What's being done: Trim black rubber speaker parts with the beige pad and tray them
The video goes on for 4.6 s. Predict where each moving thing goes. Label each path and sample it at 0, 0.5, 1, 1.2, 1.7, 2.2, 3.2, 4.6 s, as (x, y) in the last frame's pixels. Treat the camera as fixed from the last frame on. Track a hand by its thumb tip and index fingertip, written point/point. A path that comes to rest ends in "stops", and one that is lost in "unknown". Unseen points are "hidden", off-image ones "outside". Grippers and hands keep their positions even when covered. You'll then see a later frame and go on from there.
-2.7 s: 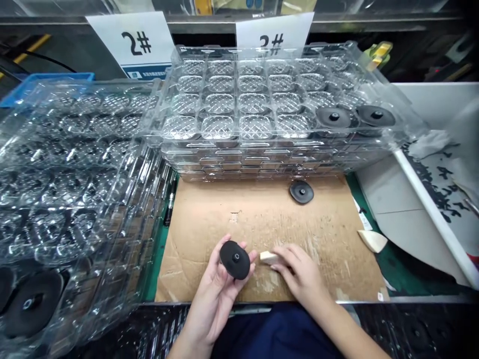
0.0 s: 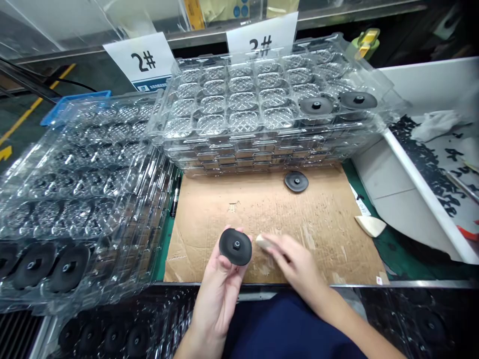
black oval rubber speaker part: (236, 246) (244, 256) (253, 241) (252, 260) (251, 258) (243, 246) (253, 262) (253, 272)
beige wedge-shaped pad: (266, 243) (251, 274) (231, 249) (276, 262) (265, 282) (285, 227) (285, 238) (240, 293)
left hand: (224, 250)/(225, 227) (242, 265)/(240, 237) (247, 281)/(244, 238) (242, 283)/(239, 233) (243, 266)/(241, 228) (225, 253)/(228, 223) (247, 265)/(244, 232) (246, 271)/(251, 242)
right hand: (275, 242)/(265, 232) (259, 280)/(238, 262) (264, 285)/(240, 263) (287, 279)/(269, 268) (289, 282)/(272, 265) (288, 239)/(279, 225) (288, 238)/(275, 230) (276, 319)/(245, 298)

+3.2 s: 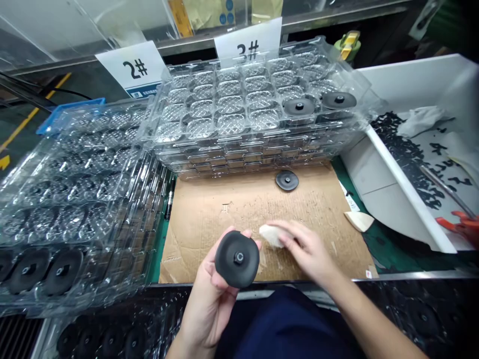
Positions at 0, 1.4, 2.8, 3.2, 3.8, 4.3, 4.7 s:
black oval rubber speaker part: (237, 259) (235, 268) hidden (230, 280) (232, 281) (234, 282) (235, 308)
beige wedge-shaped pad: (273, 235) (216, 285) (208, 287) (262, 223) (214, 275) (245, 255) (214, 287)
left hand: (229, 262)/(231, 230) (226, 268)/(235, 240) unknown
right hand: (276, 236)/(263, 228) (249, 310)/(219, 291) (249, 300)/(217, 296) (273, 239)/(251, 231) (248, 308)/(223, 280) (270, 285)/(242, 264) (240, 293)/(209, 295)

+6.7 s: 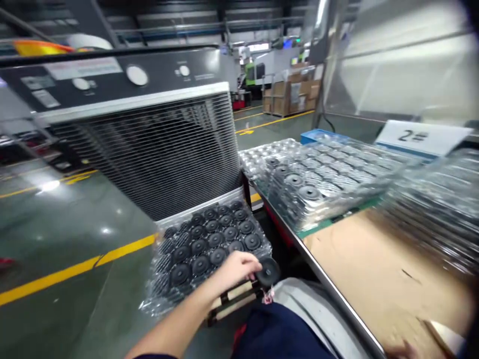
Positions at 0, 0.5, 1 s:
black oval rubber speaker part: (267, 271) (169, 237) hidden
left hand: (261, 265)/(259, 270) (173, 236)/(171, 232) (183, 234)/(184, 225)

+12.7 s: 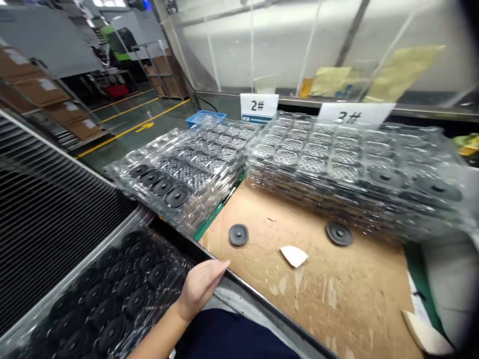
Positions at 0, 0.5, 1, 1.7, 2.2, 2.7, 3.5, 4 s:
beige wedge-shaped pad: (294, 256) (294, 256) (294, 256) (294, 244) (253, 242) (266, 247) (314, 271) (310, 278)
black oval rubber speaker part: (239, 234) (269, 256) (263, 257) (246, 242) (261, 247) (257, 264) (292, 290) (312, 323)
left hand: (219, 274)/(223, 255) (271, 267)/(263, 228) (260, 262)/(260, 235) (235, 233)/(242, 229) (252, 247)/(261, 234) (265, 263)/(270, 246) (301, 297)/(299, 265) (319, 324)/(333, 318)

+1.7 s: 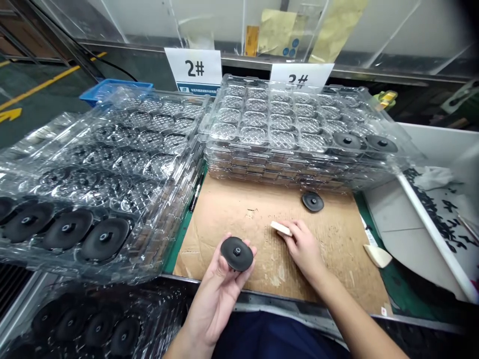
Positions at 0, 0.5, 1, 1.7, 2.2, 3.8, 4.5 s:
beige wedge-shaped pad: (282, 229) (256, 269) (279, 276) (342, 282) (341, 292) (311, 318) (319, 259)
black oval rubber speaker part: (237, 253) (262, 260) (267, 290) (318, 307) (349, 336) (282, 283) (308, 308)
left hand: (222, 254)/(226, 236) (255, 273)/(254, 242) (281, 291)/(271, 255) (336, 319)/(310, 266) (361, 340)/(361, 315) (296, 308)/(271, 250) (296, 300)/(304, 269)
right hand: (284, 236)/(277, 226) (278, 277)/(263, 255) (290, 294)/(267, 276) (376, 313)/(345, 292) (373, 309)/(348, 302) (329, 325)/(307, 295) (350, 275)/(318, 259)

